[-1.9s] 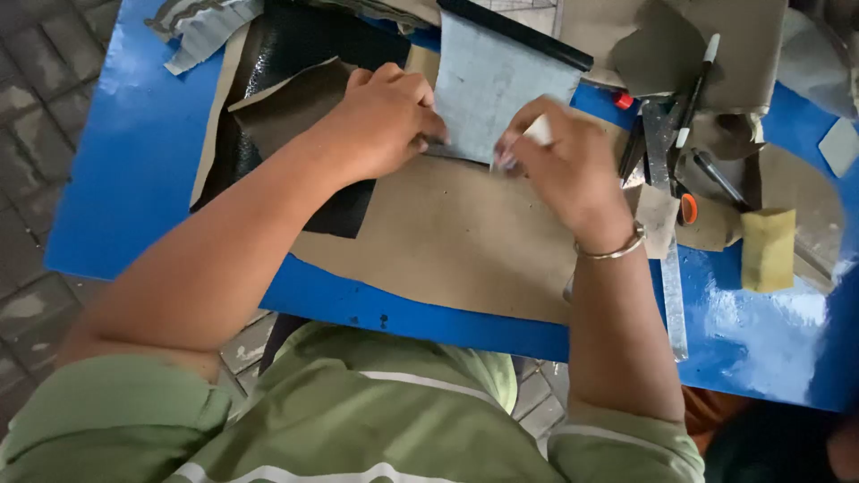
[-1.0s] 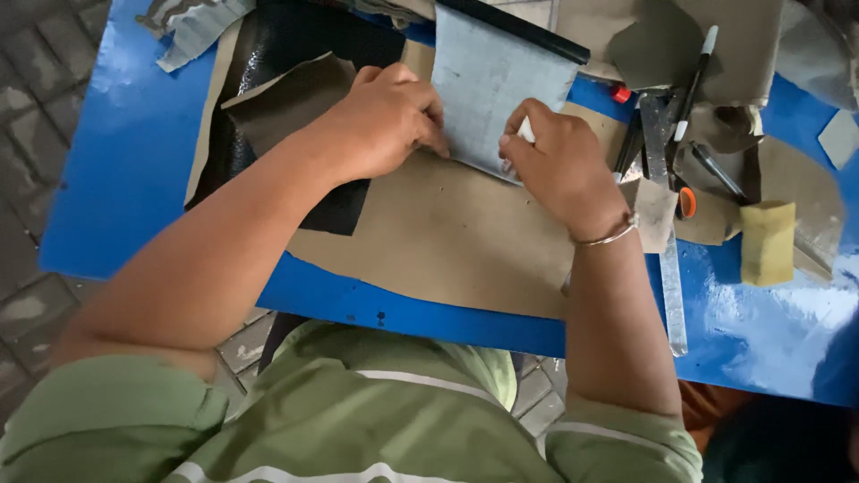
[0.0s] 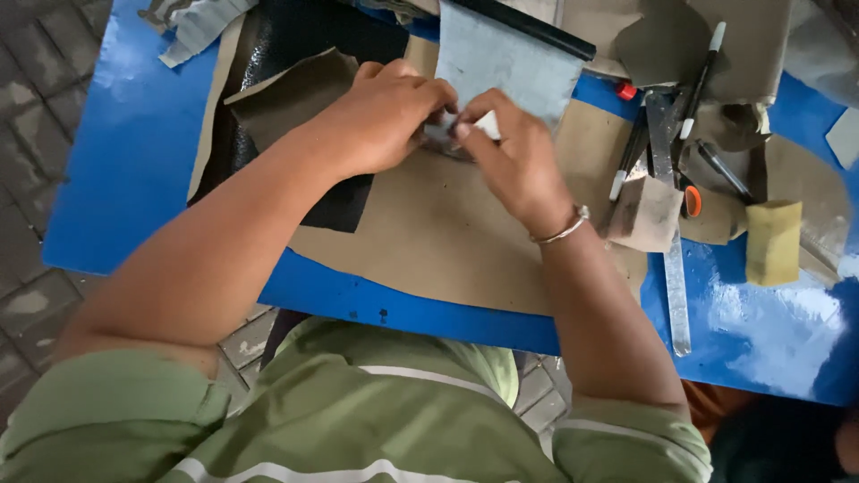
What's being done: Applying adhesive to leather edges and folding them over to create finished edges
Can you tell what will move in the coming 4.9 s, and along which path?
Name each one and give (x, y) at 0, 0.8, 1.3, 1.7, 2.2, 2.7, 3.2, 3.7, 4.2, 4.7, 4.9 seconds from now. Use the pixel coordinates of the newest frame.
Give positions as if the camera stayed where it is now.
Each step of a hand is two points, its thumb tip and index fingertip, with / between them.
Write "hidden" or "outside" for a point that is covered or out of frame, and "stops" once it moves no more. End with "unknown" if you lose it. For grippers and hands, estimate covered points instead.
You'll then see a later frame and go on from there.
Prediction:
small white glue bottle: (479, 129) (514, 133) (530, 135) (473, 131) (484, 130) (530, 138) (475, 133) (478, 126) (489, 125) (536, 132) (522, 133)
right hand: (464, 128)/(466, 127) (502, 139)/(503, 139) (517, 139)/(515, 146) (457, 134)/(460, 132) (469, 132)/(471, 132) (519, 147)/(517, 145) (458, 135)/(458, 134) (460, 119)/(459, 120) (474, 124)/(477, 126) (529, 139)/(526, 139) (509, 137)/(511, 142)

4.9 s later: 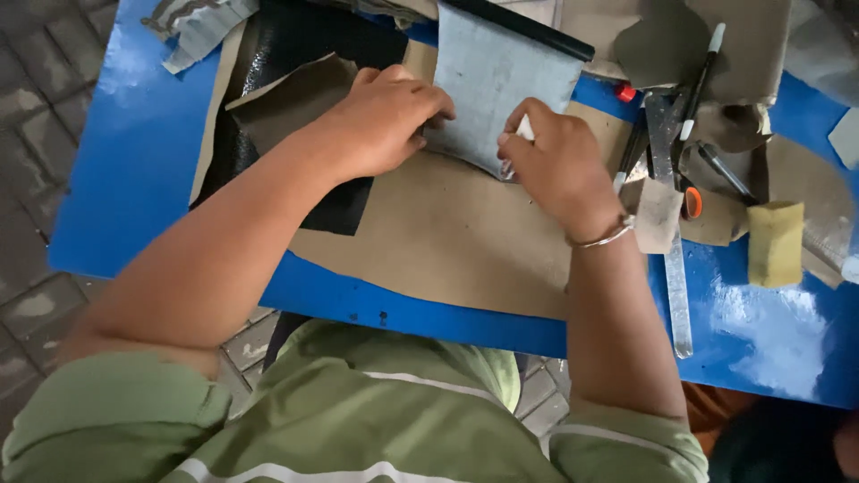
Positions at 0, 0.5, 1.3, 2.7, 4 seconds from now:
small white glue bottle: (521, 136) (471, 129) (536, 141) (525, 133) (474, 132)
right hand: (508, 139)/(510, 144) (458, 128)/(459, 125) (521, 144)/(521, 149) (511, 140)/(510, 144) (467, 133)/(465, 130)

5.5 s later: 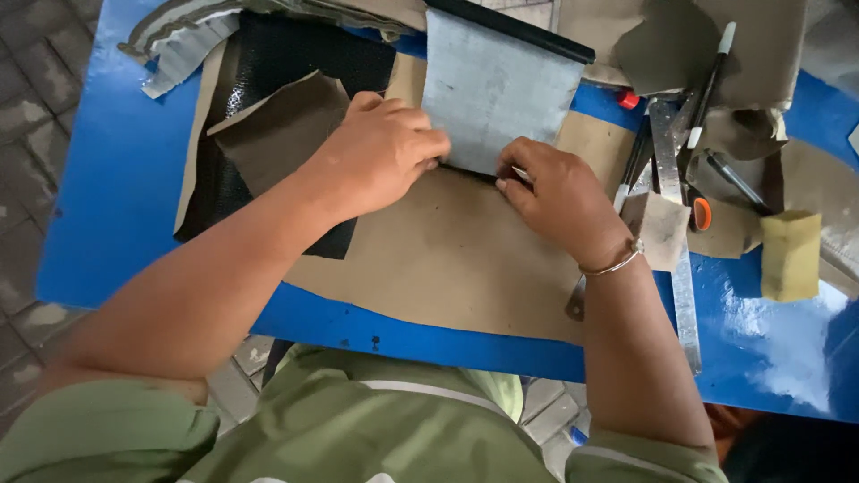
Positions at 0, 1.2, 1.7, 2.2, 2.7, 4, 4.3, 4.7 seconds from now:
black leather piece with pale grey backing: (497, 94) (501, 98) (502, 99) (500, 100) (499, 100) (492, 110) stops
left hand: (426, 157)/(431, 165) (440, 162)/(426, 173) (445, 160)/(431, 172) (426, 156)/(435, 167) (446, 164)/(446, 162) (410, 161)/(422, 178) (427, 161)/(436, 164) (434, 164)/(442, 163)
right hand: (505, 183)/(503, 173) (506, 189)/(504, 179) (499, 188)/(513, 187) (503, 184)/(513, 188) (506, 182)/(505, 174) (504, 179)/(505, 174) (501, 185)/(506, 176) (500, 183)/(501, 180)

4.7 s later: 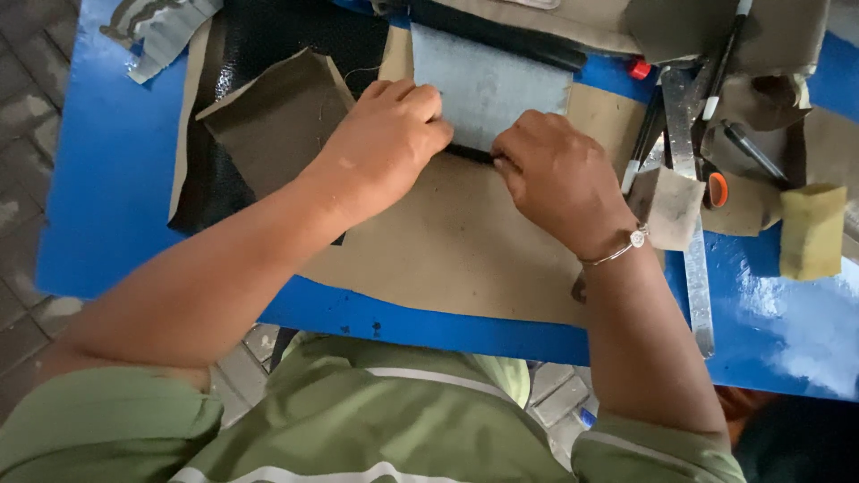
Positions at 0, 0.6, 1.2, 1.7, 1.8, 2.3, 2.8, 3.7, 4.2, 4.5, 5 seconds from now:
small white glue bottle: hidden hidden hidden hidden hidden hidden (460, 80) (465, 110) (460, 92) (457, 81) (452, 62)
left hand: (431, 142)/(440, 140) (391, 139)/(410, 158) (423, 135)/(435, 135) (398, 126)/(420, 143) (418, 134)/(426, 147) (498, 216)/(479, 146) (497, 226)/(485, 148) (501, 248)/(476, 184) (486, 226)/(473, 153) (512, 220)/(486, 128) (480, 216)/(491, 148)
right hand: (501, 160)/(502, 157) (503, 161)/(508, 159) (507, 153)/(507, 149) (502, 158)/(503, 150) (504, 161)/(506, 158) (525, 158)/(508, 136) (440, 69)/(436, 60) (439, 117)/(438, 92) (529, 181)/(509, 165) (524, 171)/(521, 149) (427, 52)/(431, 73)

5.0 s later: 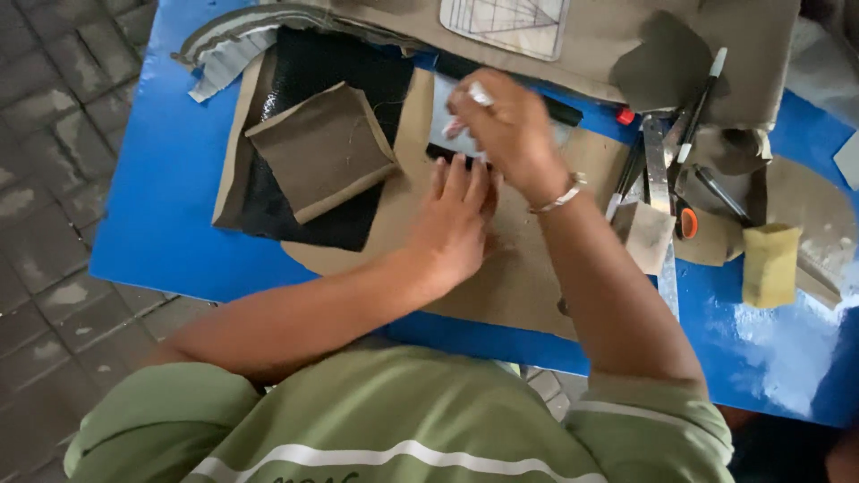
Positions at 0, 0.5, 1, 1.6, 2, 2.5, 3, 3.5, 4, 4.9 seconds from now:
small white glue bottle: (471, 105) (500, 135) (495, 126) (487, 113) (482, 104) (536, 129) (534, 131) hidden hidden hidden
left hand: (484, 231)/(497, 174) (505, 253)/(490, 175) (495, 238)/(491, 165) (506, 214)/(495, 154) (488, 224)/(490, 166) (508, 242)/(493, 168) (504, 241)/(496, 168) (504, 230)/(499, 154) (500, 222)/(499, 148) (507, 229)/(494, 152)
right hand: (452, 96)/(453, 111) (478, 131)/(479, 126) (504, 202)/(511, 183) (505, 159)/(518, 153) (470, 96)/(470, 103) (517, 126)/(522, 121) (518, 126)/(523, 121) (523, 180)/(521, 168) (533, 95)/(530, 108) (562, 120)/(562, 129)

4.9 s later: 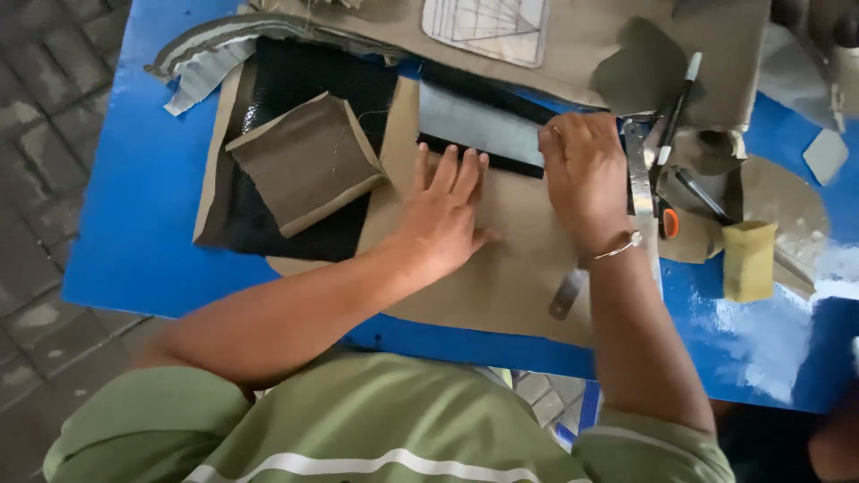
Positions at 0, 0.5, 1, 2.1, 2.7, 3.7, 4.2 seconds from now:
black leather piece with pale grey backing: (486, 125) (490, 119) (485, 153) stops
small white glue bottle: hidden hidden hidden hidden hidden (481, 175) (514, 187)
left hand: (496, 237)/(481, 161) (491, 204)/(485, 151) (468, 184)/(465, 192) (459, 181)/(465, 192) (473, 241)/(489, 208) (493, 281)/(488, 201) (492, 279)/(486, 204)
right hand: (547, 128)/(547, 137) (513, 172)/(514, 151) (513, 184)/(516, 173) (527, 176)/(521, 165) (511, 208)/(516, 191) (479, 168)/(479, 159) (509, 181)/(508, 172)

